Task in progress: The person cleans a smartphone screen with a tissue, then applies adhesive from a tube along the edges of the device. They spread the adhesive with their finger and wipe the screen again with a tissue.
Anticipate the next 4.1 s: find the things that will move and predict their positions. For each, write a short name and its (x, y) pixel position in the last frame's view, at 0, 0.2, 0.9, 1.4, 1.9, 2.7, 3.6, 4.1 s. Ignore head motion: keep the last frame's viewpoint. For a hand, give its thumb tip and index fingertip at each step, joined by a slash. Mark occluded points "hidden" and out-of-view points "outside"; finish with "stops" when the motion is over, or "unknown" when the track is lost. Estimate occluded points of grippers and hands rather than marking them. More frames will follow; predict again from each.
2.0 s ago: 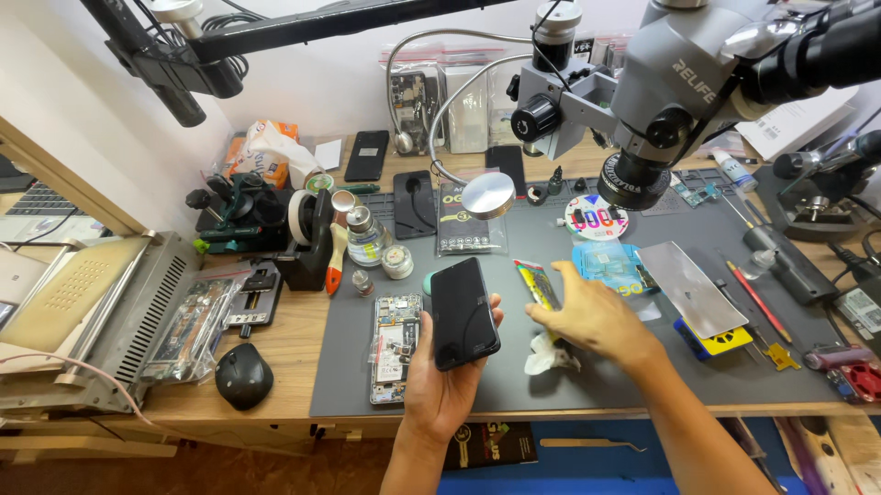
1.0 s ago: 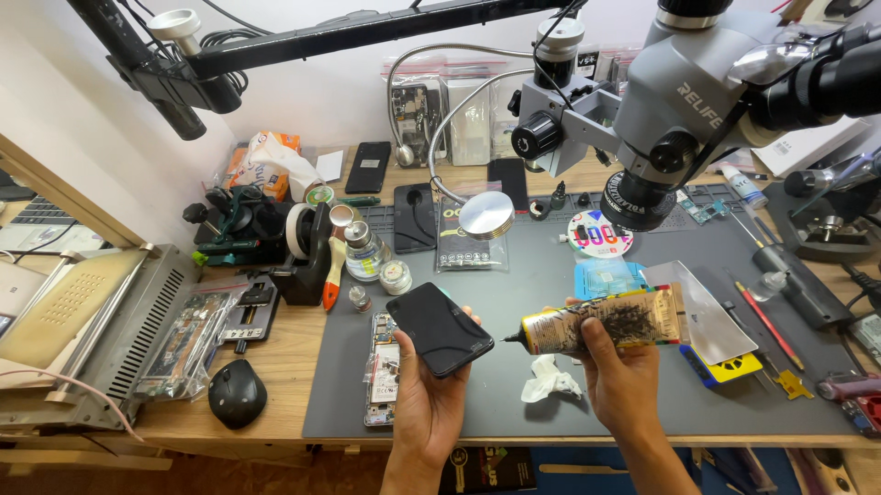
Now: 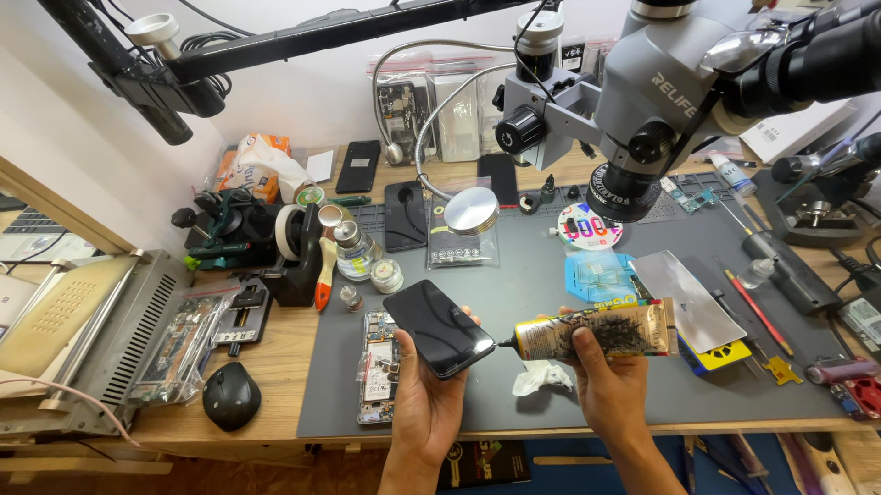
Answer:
yellow adhesive tube: (593, 331) (592, 331) (541, 359) (558, 344) (601, 338) stops
left hand: (397, 333)/(437, 304) (397, 333)/(437, 304) (411, 350)/(423, 303) (407, 341)/(445, 312) (396, 332)/(444, 310) stops
right hand: (581, 332)/(581, 308) (579, 333)/(577, 312) (518, 375)/(509, 333) (530, 352)/(531, 324) (593, 334)/(594, 314) (584, 336)/(582, 317) stops

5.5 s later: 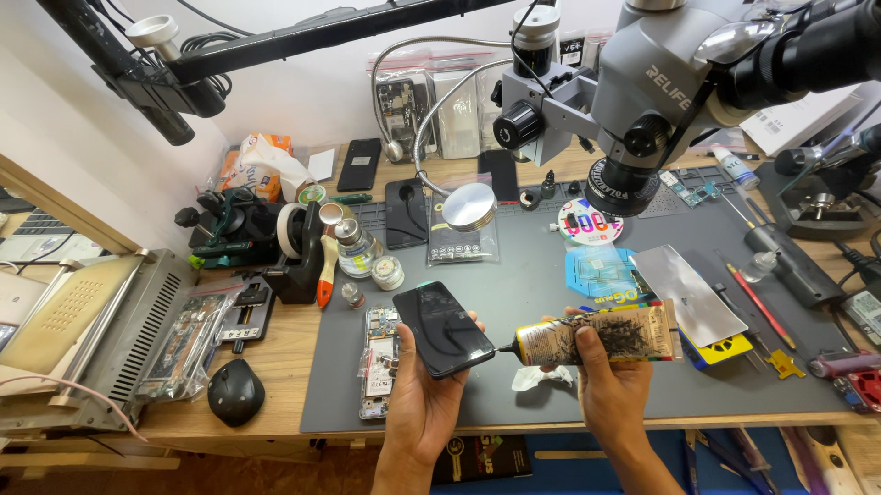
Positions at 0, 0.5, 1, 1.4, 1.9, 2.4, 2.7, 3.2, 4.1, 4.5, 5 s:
black smartphone: (443, 329) (444, 328) (445, 329) (437, 327) (407, 328) (419, 335) (410, 334) (405, 337) (411, 343) stops
yellow adhesive tube: (596, 337) (597, 337) (594, 335) (581, 305) (522, 325) stops
left hand: (399, 328)/(446, 307) (400, 328)/(447, 307) (400, 329)/(450, 308) (389, 327)/(444, 303) (357, 338)/(404, 296) (365, 338)/(424, 306) (358, 340)/(411, 304) (363, 349)/(407, 304) (375, 356)/(412, 315) (376, 359)/(419, 320) (361, 357)/(423, 309)
right hand: (584, 332)/(587, 312) (584, 331)/(587, 313) (583, 330)/(583, 314) (584, 309)/(572, 302) (528, 334)/(536, 306) (505, 370)/(525, 376) (509, 366)/(510, 362) (487, 381)/(498, 343) (489, 367)/(485, 354) (487, 367)/(489, 362) (478, 418)/(532, 291)

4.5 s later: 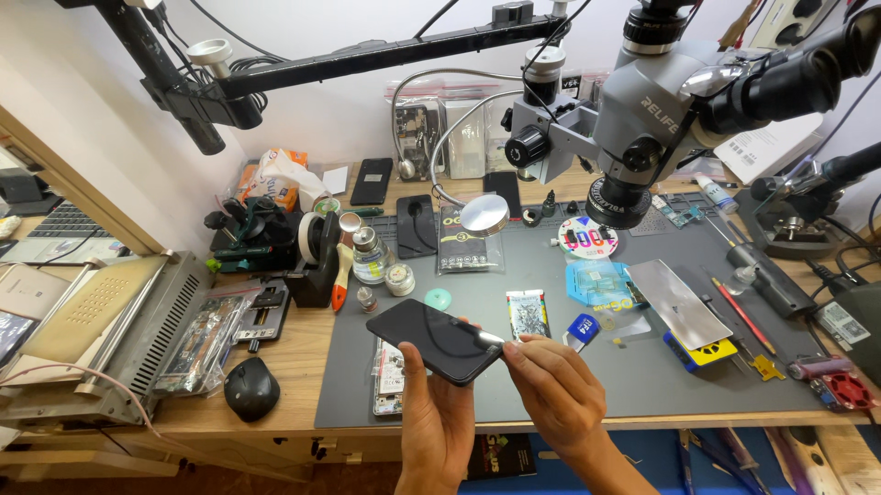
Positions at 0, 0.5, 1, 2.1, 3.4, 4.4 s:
black smartphone: (434, 341) (436, 336) (445, 331) (435, 325) (438, 312) (439, 315)
yellow adhesive tube: (529, 318) (529, 318) (529, 318) (529, 318) (598, 312) (589, 335)
left hand: (402, 348)/(438, 317) (392, 343)/(443, 306) (394, 330)/(452, 310) (405, 329)/(433, 303) (452, 314)/(432, 300) (464, 324)/(422, 299)
right hand: (505, 355)/(508, 348) (500, 397)/(546, 286) (520, 340)/(527, 287) (535, 334)/(557, 296) (593, 320)/(595, 298) (573, 345)/(582, 328)

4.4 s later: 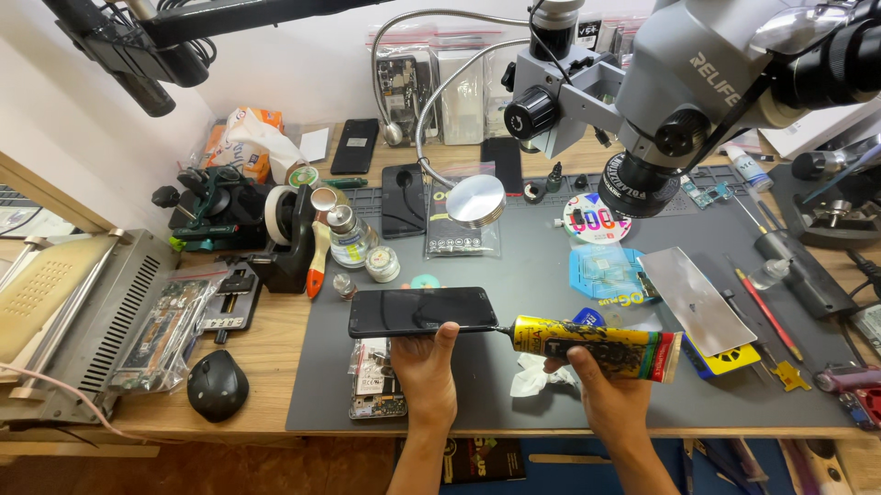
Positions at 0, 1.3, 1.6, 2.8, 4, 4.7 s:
left hand: (450, 324)/(405, 289) (451, 325)/(413, 289) (452, 323)/(419, 292) (452, 323)/(428, 304) (445, 323)/(416, 290) (442, 326)/(417, 290)

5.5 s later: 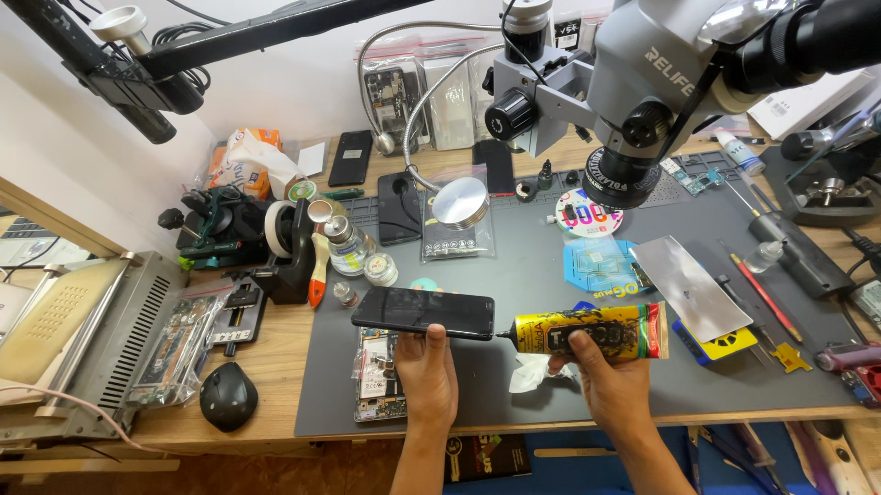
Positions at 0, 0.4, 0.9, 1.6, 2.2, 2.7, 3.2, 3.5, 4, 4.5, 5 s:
black smartphone: (423, 313) (422, 314) (423, 314) (428, 315) (426, 316) (423, 317) (421, 318) (425, 320) (413, 332) (414, 346) (417, 344)
yellow adhesive tube: (589, 333) (590, 332) (592, 331) (618, 295) (520, 307) stops
left hand: (434, 327)/(409, 291) (433, 328)/(413, 292) (432, 328)/(416, 298) (421, 329)/(425, 292) (422, 330)/(424, 294) (421, 330)/(424, 299) (422, 327)/(421, 297) (423, 329)/(427, 296) (445, 338)/(386, 311) (464, 340)/(389, 319) (469, 336)/(397, 319)
right hand: (575, 335)/(583, 315) (575, 333)/(583, 315) (577, 332)/(587, 308) (615, 306)/(602, 298) (528, 301)/(532, 281) (534, 328)/(582, 350) (538, 346)/(532, 334) (542, 348)/(522, 338) (493, 353)/(498, 316) (491, 335)/(494, 317) (497, 331)/(496, 319)

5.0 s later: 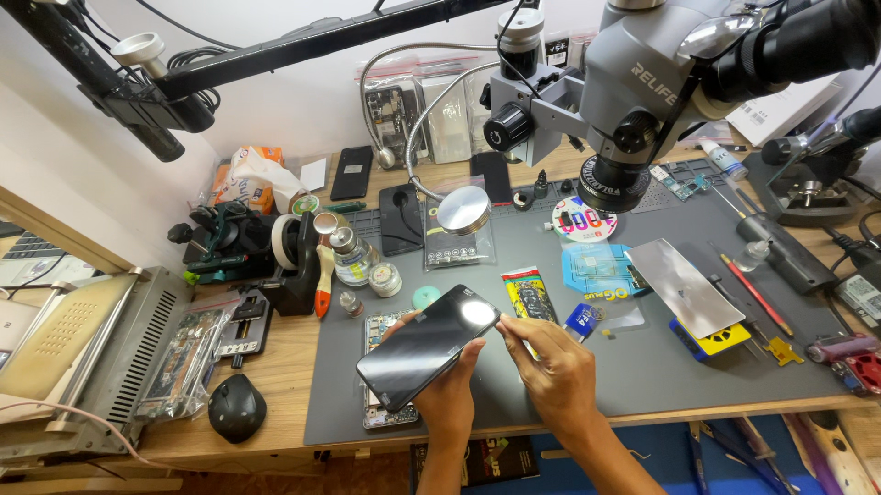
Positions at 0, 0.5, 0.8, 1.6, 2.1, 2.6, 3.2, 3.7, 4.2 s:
black smartphone: (428, 346) (427, 346) (426, 345) (428, 329) (431, 331) (444, 331) (452, 328) (453, 327) (443, 328)
left hand: (478, 337)/(407, 322) (473, 336)/(409, 322) (474, 332)/(411, 319) (443, 336)/(411, 309) (435, 337)/(420, 306) (424, 333)/(447, 301) (413, 326)/(469, 306) (412, 327)/(463, 308) (426, 333)/(444, 302)
right hand: (504, 332)/(503, 321) (504, 331)/(501, 322) (495, 338)/(492, 325) (576, 332)/(579, 374) (551, 361)/(572, 366) (564, 356)/(561, 341) (556, 362)/(548, 353) (575, 355)/(606, 397) (544, 323)/(557, 300)

